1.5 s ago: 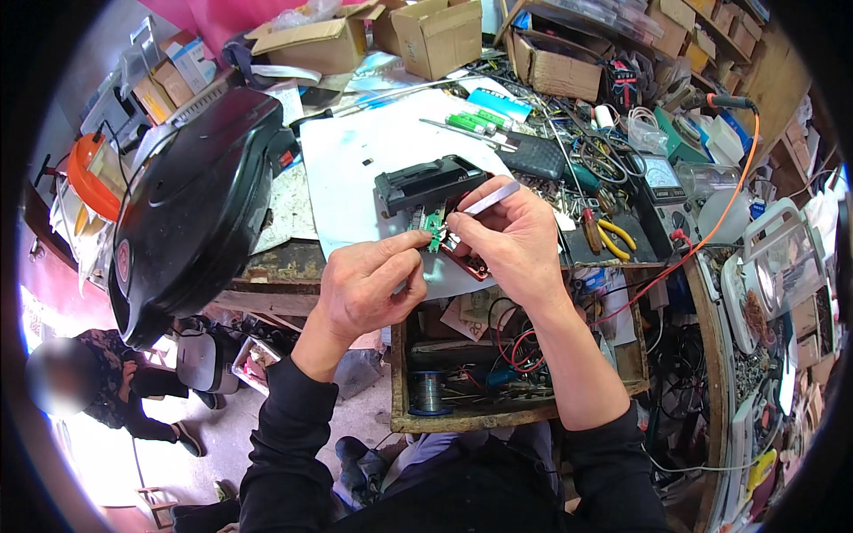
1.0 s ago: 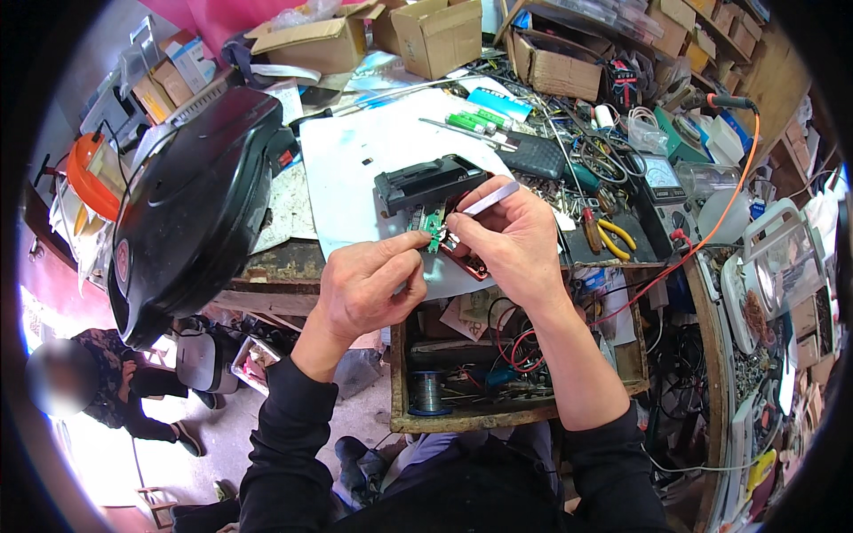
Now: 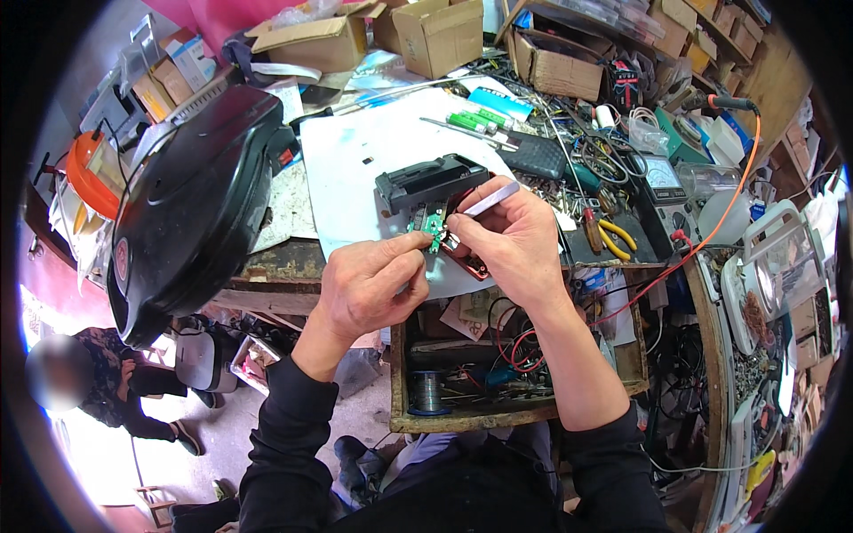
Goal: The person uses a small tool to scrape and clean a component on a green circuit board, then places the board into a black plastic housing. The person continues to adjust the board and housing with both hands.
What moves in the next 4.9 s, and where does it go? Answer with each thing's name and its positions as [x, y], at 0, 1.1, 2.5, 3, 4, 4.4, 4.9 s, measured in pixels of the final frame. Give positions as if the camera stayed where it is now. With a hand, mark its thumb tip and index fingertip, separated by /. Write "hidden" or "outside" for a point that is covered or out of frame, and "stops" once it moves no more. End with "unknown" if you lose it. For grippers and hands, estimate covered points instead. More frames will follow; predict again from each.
metal tweezers: [488, 201] [455, 217] [441, 215] [441, 216] [439, 216] [443, 216] [479, 185]
right hand: [451, 222]/[464, 216] [451, 238]/[458, 232] [446, 239]/[450, 231] [445, 238]/[450, 230] [443, 237]/[452, 231] [446, 238]/[456, 235] [482, 205]/[481, 212]

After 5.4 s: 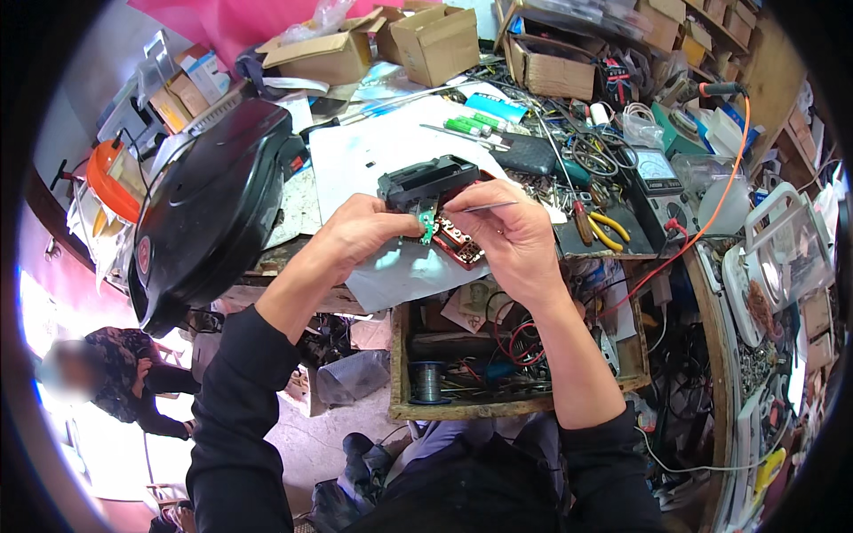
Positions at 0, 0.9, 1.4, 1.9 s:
metal tweezers: [485, 207] [469, 213] stops

